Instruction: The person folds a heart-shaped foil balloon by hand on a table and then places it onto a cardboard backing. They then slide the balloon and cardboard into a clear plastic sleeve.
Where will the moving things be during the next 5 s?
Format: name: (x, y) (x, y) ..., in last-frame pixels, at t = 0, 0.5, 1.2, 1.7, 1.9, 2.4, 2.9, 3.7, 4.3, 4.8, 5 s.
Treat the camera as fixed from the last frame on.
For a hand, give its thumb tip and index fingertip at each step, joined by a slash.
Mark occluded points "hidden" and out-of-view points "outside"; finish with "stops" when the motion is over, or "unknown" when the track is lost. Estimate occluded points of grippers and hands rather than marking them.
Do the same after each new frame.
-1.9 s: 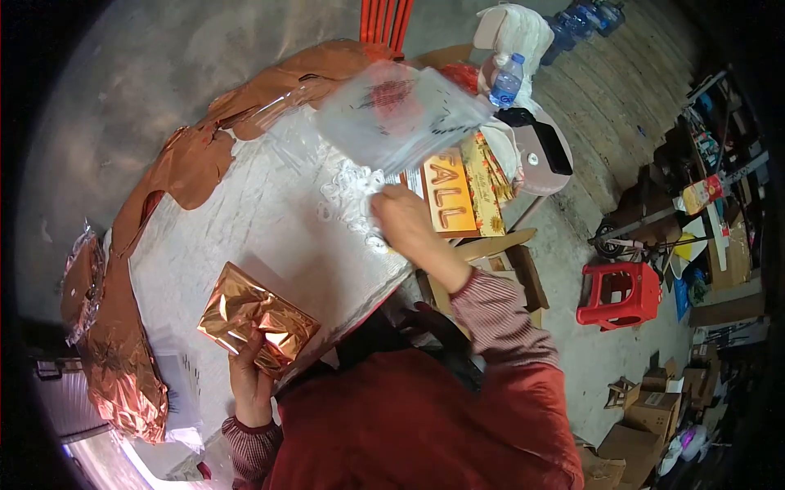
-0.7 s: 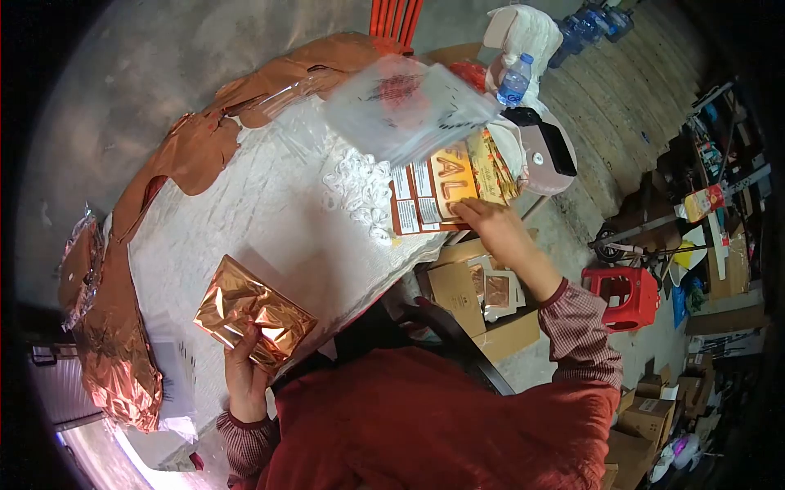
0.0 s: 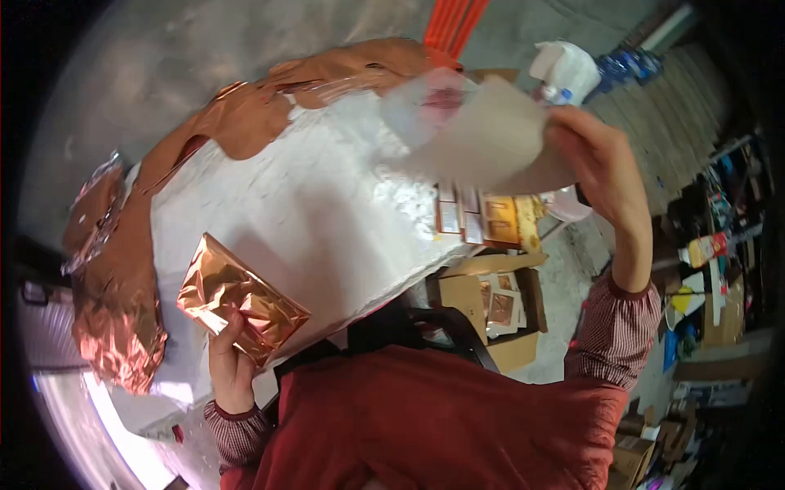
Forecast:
folded copper foil balloon: (240, 301) (254, 287) (267, 275) stops
printed cardboard backing card: (488, 145) (308, 268) (306, 258) (307, 264) stops
small white ribbon bundle: hidden hidden hidden hidden hidden hidden hidden hidden hidden (394, 252) (316, 250)
left hand: (238, 315)/(235, 291) (251, 307)/(251, 285) (266, 288)/(266, 271) (264, 288)/(266, 271) (265, 284)/(269, 273) (266, 286)/(269, 277) stops
right hand: (548, 139)/(534, 123) (294, 202)/(292, 194) (333, 234)/(338, 232) (378, 272)/(377, 272) (394, 293)/(402, 296) (456, 264)/(457, 264) (491, 223)/(499, 214) (416, 304)/(417, 298) (404, 231)/(404, 223) (405, 256)/(412, 253) (333, 258)/(341, 255)

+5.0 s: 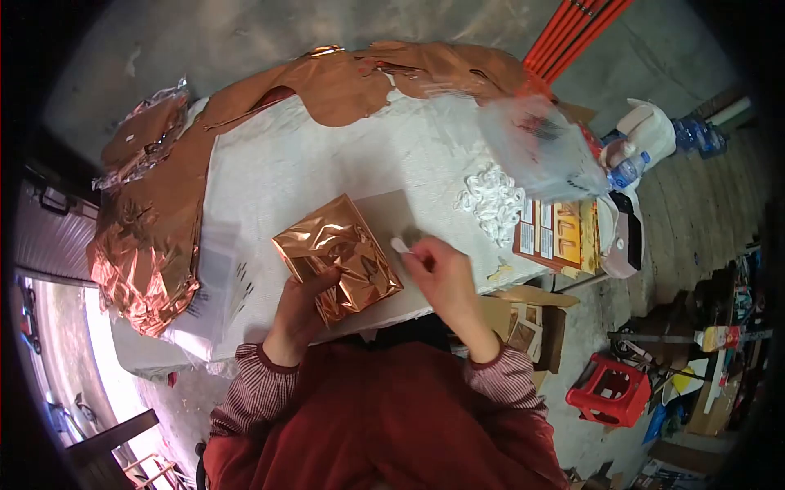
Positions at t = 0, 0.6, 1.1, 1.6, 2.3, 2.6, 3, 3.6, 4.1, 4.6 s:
folded copper foil balloon: (337, 257) (327, 247) (341, 251) (340, 251) (373, 253) (374, 251) (369, 257) stops
left hand: (332, 272)/(337, 252) (322, 263)/(323, 248) (334, 266)/(334, 248) (336, 266)/(336, 250) (368, 258)/(369, 244) (374, 257)/(374, 242) (333, 266)/(332, 243) (355, 285)/(334, 219) (378, 281)/(351, 219) (378, 291)/(350, 224)
right hand: (412, 257)/(420, 256) (435, 269)/(428, 254) (477, 263)/(472, 249) (459, 270)/(455, 257) (442, 245)/(434, 230) (401, 242)/(402, 209) (378, 259)/(385, 218) (378, 263)/(384, 219) (379, 256)/(382, 215) (371, 247)/(373, 208)

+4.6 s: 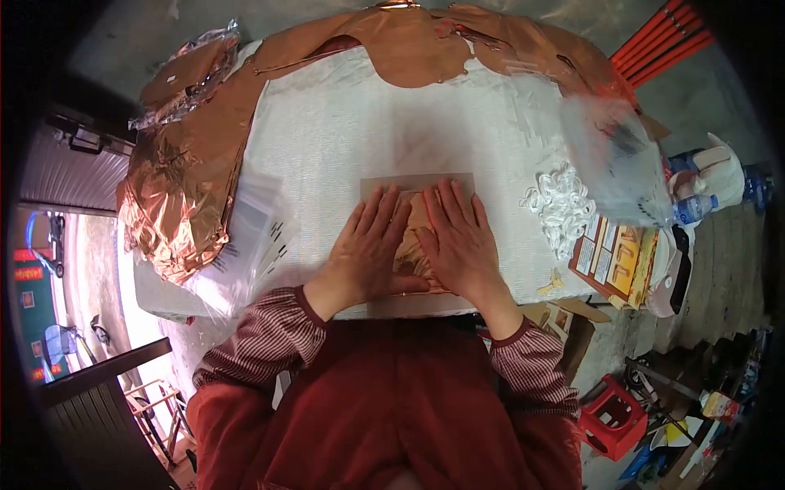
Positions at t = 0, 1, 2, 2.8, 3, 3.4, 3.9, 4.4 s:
folded copper foil balloon: (415, 240) (416, 243) (424, 239) (416, 230) (384, 241) (404, 288) (424, 241) (426, 250)
printed cardboard backing card: (416, 245) (416, 245) (418, 246) (423, 228) (402, 240) (406, 293) (415, 254) (417, 259)
right hand: (424, 230)/(433, 188) (434, 245)/(449, 201) (455, 225)/(481, 192) (461, 252)/(453, 252) (443, 278)/(434, 263) (481, 257)/(476, 221) (457, 249)/(450, 237) (460, 248)/(453, 239)

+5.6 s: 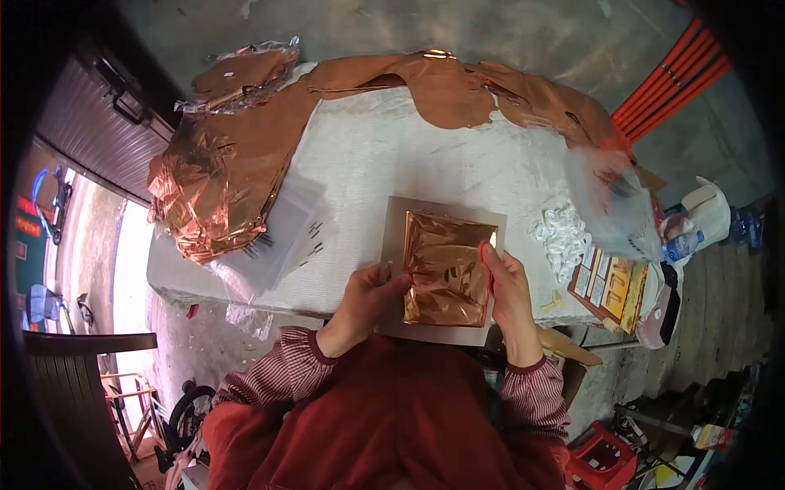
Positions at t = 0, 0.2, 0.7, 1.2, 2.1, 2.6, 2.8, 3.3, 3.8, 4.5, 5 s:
folded copper foil balloon: (448, 269) (446, 260) (449, 253) (448, 256) (434, 258) (442, 257) stops
left hand: (406, 276)/(415, 276) (405, 269)/(414, 267) (398, 297)/(394, 251) (436, 292)/(428, 218) (424, 290)/(424, 224) (415, 304)/(421, 268) (415, 306)/(423, 282) (423, 310)/(432, 293) (418, 294)/(424, 278) (421, 291)/(427, 258) (452, 299)/(448, 221)
right hand: (486, 250)/(475, 250) (473, 263)/(465, 263) (477, 255)/(469, 259) (473, 250)/(466, 255) (453, 249)/(464, 218) stops

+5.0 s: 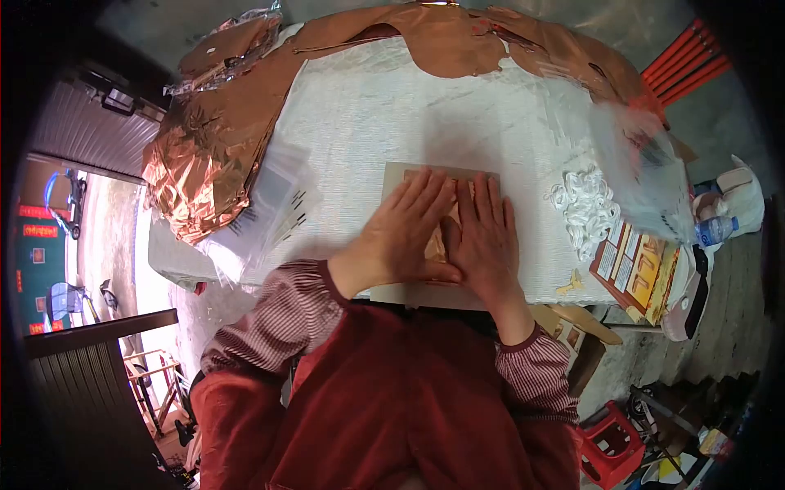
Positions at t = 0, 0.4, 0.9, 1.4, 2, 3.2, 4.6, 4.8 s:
folded copper foil balloon: (442, 225) (442, 225) (442, 225) (438, 229) (465, 224) (499, 301) (490, 264) (490, 263)
printed cardboard backing card: (439, 233) (439, 233) (439, 233) (439, 234) (461, 228) (495, 308) (484, 268) (485, 265)
clear plastic sleeve: hidden hidden (259, 215) (259, 215) (259, 215) (372, 231) (382, 245) (383, 243)
left hand: (450, 277)/(445, 184) (432, 277)/(420, 185) (430, 277)/(417, 184) (432, 274)/(414, 184) (309, 289)/(286, 243) (369, 309)/(379, 295) (379, 306)/(403, 306) (377, 306)/(398, 305)
right hand: (449, 218)/(466, 181) (449, 220)/(466, 181) (507, 232)/(522, 207) (472, 224)/(469, 217) (496, 227)/(500, 219) (530, 291)/(525, 270) (518, 269)/(521, 259) (518, 270)/(521, 260)

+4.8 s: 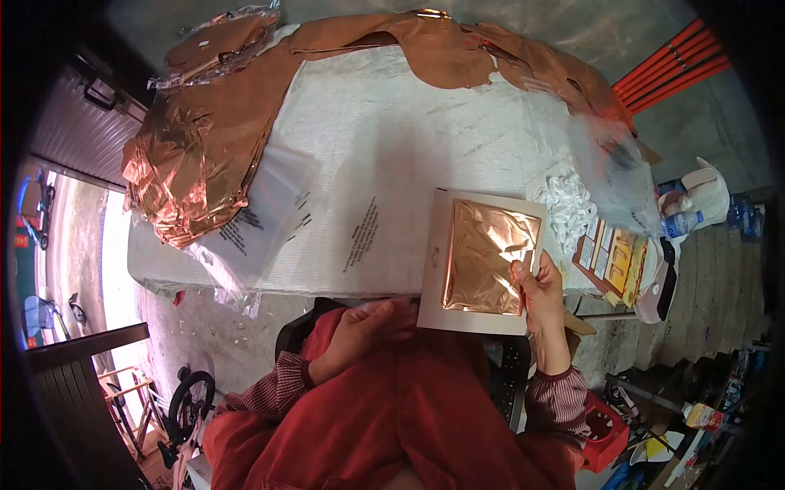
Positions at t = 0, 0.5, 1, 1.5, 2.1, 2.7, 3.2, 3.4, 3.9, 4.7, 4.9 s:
folded copper foil balloon: (491, 257) (485, 259) (482, 257) (486, 260) (498, 268) (481, 271) (490, 274) (492, 273) (501, 282) (490, 269) (490, 265)
printed cardboard backing card: (482, 261) (477, 260) (474, 259) (478, 263) (490, 274) (474, 274) (484, 278) (486, 276) (492, 286) (483, 276) (483, 274)
clear plastic sleeve: (390, 243) (381, 247) (386, 249) (380, 269) (396, 257) (380, 257) (381, 264) (382, 266) (392, 284) (386, 302) (385, 301)
left hand: (386, 304)/(404, 302) (389, 309)/(405, 307) (397, 309)/(415, 309) (409, 233)/(424, 203) (453, 226)/(453, 207) (436, 242)/(435, 219) (419, 253)/(438, 216) (420, 245)/(441, 213) (438, 239)/(459, 231) (430, 294)/(446, 281) (438, 289)/(459, 277)
right hand: (515, 262)/(516, 254) (510, 267)/(514, 251) (508, 266)/(512, 254) (515, 263)/(517, 244) (525, 261)/(522, 239) (494, 265)/(491, 258) (502, 268)/(499, 261) (503, 268)/(501, 262) (513, 275)/(509, 267) (500, 263)/(499, 263) (499, 260)/(499, 259)

